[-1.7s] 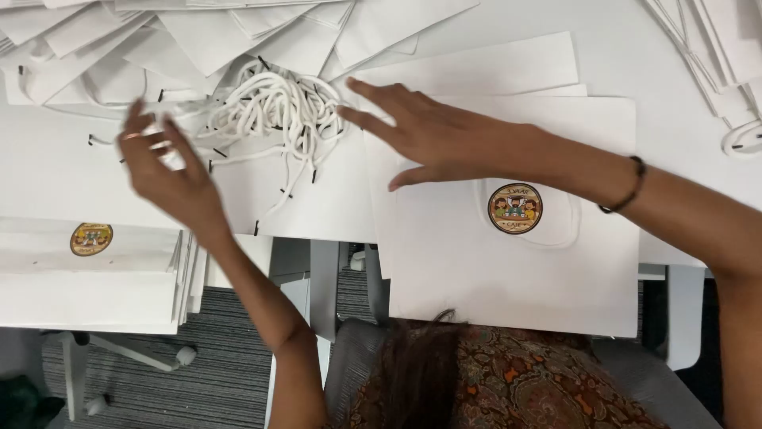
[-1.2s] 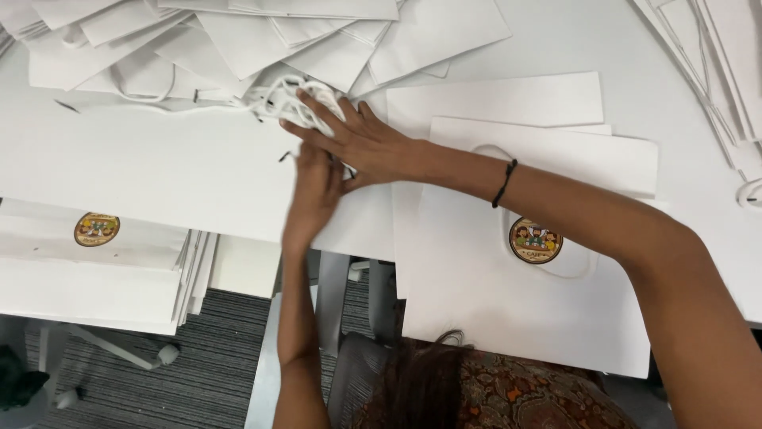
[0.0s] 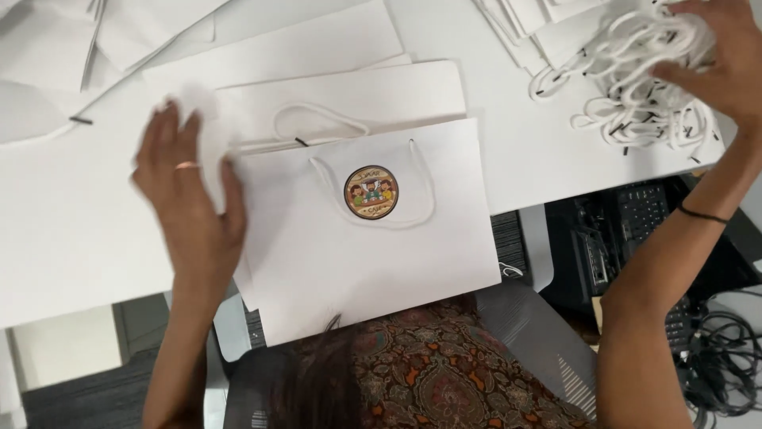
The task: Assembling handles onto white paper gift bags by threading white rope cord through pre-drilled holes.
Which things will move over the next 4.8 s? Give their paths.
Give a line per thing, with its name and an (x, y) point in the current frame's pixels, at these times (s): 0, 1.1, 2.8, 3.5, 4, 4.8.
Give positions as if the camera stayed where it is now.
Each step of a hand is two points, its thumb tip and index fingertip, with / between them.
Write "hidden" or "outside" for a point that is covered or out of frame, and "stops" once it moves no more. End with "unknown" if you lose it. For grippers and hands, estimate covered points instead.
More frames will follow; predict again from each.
bunch of white rope cords: (643, 74) (566, 115) stops
white paper gift bag with round logo: (361, 200) (360, 218) (377, 209) (382, 206) stops
white rope cord with black tips: (312, 106) (373, 182) (515, 148) hidden hidden (450, 173)
left hand: (222, 158)/(190, 117) (368, 260)/(387, 232) (368, 238)/(374, 226) (392, 237)/(413, 218) (371, 236)/(406, 215) (380, 248)/(407, 226)
right hand: (651, 70)/(679, 24) (424, 190)/(395, 199) (566, 130)/(569, 132) unknown

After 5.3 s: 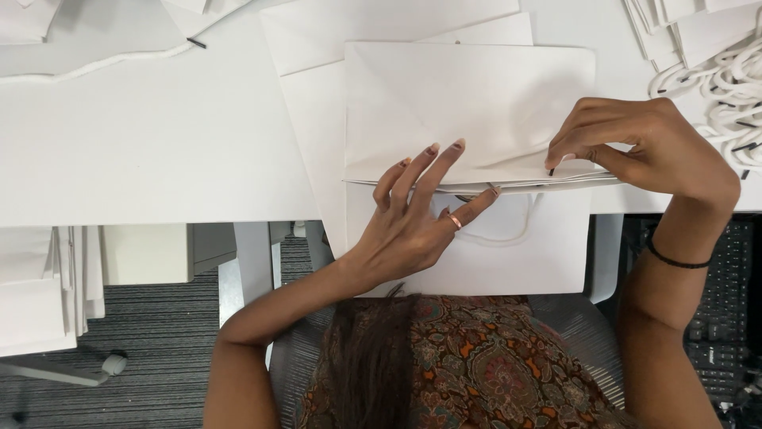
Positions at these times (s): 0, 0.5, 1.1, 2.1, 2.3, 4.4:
white rope cord with black tips: (530, 157) (528, 149) (582, 154) (577, 140) (573, 139) (478, 91)
left hand: (452, 206)/(493, 193) (460, 224)/(491, 199) (455, 215)/(488, 195) (446, 212)/(487, 198) (447, 210)/(484, 196) (328, 137)/(314, 127)
right hand: (577, 155)/(554, 160) (590, 155)/(557, 160) (579, 168)/(548, 151) (554, 161)/(551, 142) (550, 155)/(551, 140) (715, 59)/(686, 97)

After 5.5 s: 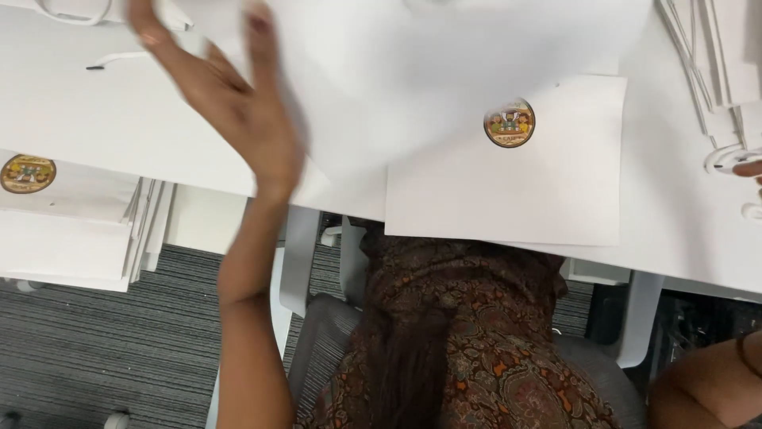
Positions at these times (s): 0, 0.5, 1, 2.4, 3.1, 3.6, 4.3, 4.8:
white paper gift bag with round logo: (506, 161) (506, 161) (506, 161) (506, 161) (509, 139) (510, 155) stops
white rope cord with black tips: (125, 56) (125, 56) (238, 46) (624, 158) (594, 184) (590, 193) (575, 195) (587, 205)

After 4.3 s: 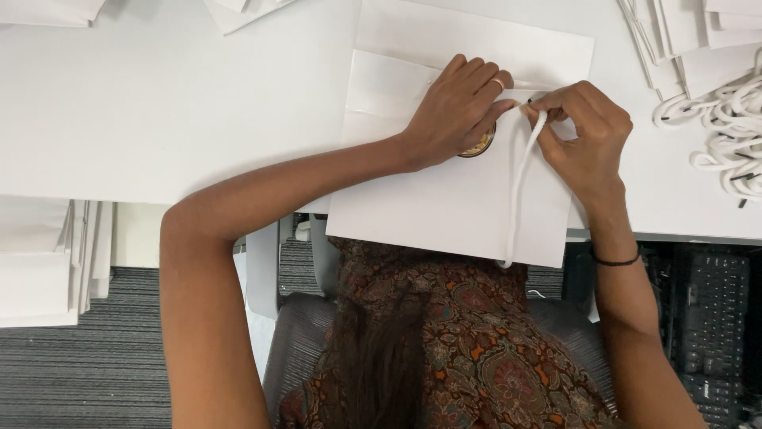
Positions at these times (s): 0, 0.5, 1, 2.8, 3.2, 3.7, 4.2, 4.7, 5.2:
white paper gift bag with round logo: (460, 136) (458, 138) (441, 175) (490, 166) (504, 172) (505, 167) (512, 171) (506, 170) (504, 171)
white rope cord with black tips: (518, 185) (523, 195) (518, 212) (612, 208) (484, 212) (496, 225) (486, 222) (482, 223) (488, 236)
left hand: (512, 105)/(502, 94) (511, 138)/(512, 131) (500, 135)/(499, 131) (433, 150)/(430, 139) (450, 169)/(447, 160) (452, 200)/(454, 188) (445, 192)/(455, 181) (446, 194)/(453, 182) (456, 189)/(454, 187)
right hand: (531, 107)/(543, 111) (537, 118)/(553, 117) (518, 136)/(531, 136) (664, 208)/(685, 201) (472, 175)/(483, 173) (468, 190)/(491, 180) (463, 193)/(471, 171) (462, 193)/(473, 157) (484, 192)/(472, 175)

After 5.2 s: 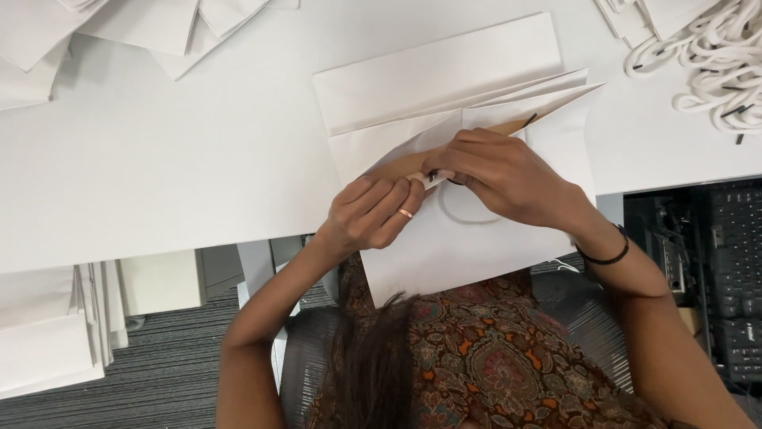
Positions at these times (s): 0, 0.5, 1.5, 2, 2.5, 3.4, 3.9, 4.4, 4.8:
white rope cord with black tips: (469, 222) (471, 234) (455, 196) (469, 237) (463, 237) (465, 243) (464, 253) stops
white rope cord with black tips: hidden hidden hidden (650, 50) (622, 63) (566, 114) (562, 166) (478, 147) (462, 150)
left hand: (417, 183)/(414, 181) (416, 198)/(419, 192) (398, 149)/(388, 139) (422, 182)/(414, 172) (416, 182)/(425, 161) (430, 191)/(420, 182) (421, 186)/(403, 205) (425, 179)/(401, 209) (427, 176)/(407, 195)
right hand: (444, 181)/(430, 167) (444, 190)/(445, 182) (423, 229)/(429, 212) (682, 33)/(682, 27) (666, 51)/(655, 45) (518, 110)/(519, 102) (425, 161)/(428, 155) (433, 171)/(429, 166) (428, 168)/(426, 163)

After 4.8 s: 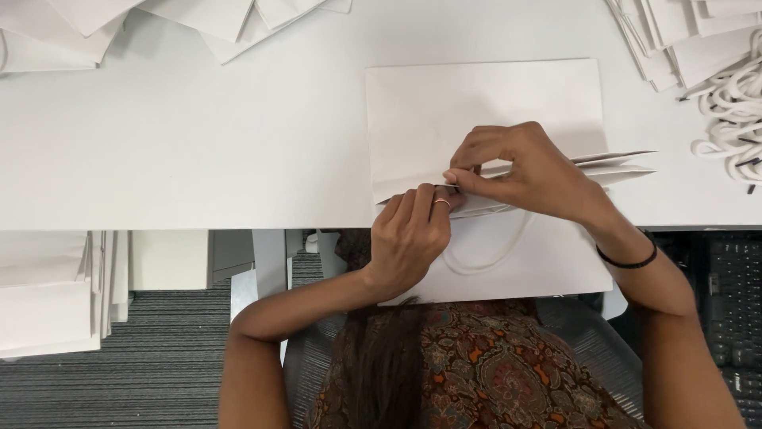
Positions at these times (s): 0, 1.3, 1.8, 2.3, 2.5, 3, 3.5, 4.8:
white paper gift bag with round logo: (488, 181) (442, 184) (471, 187) (477, 191) (475, 190) stops
white rope cord with black tips: (479, 271) (436, 238) (478, 244) (483, 248) (480, 247) (494, 238) stops
white rope cord with black tips: (488, 169) hidden hidden (604, 100) (554, 109) (510, 140) (513, 141) (505, 136)
left hand: (450, 191)/(429, 207) (413, 169)/(394, 153) (480, 207)/(488, 162) (460, 202)/(503, 169) (457, 202)/(502, 166) (471, 229)/(501, 189) (464, 218)/(499, 186) (466, 210)/(508, 187)

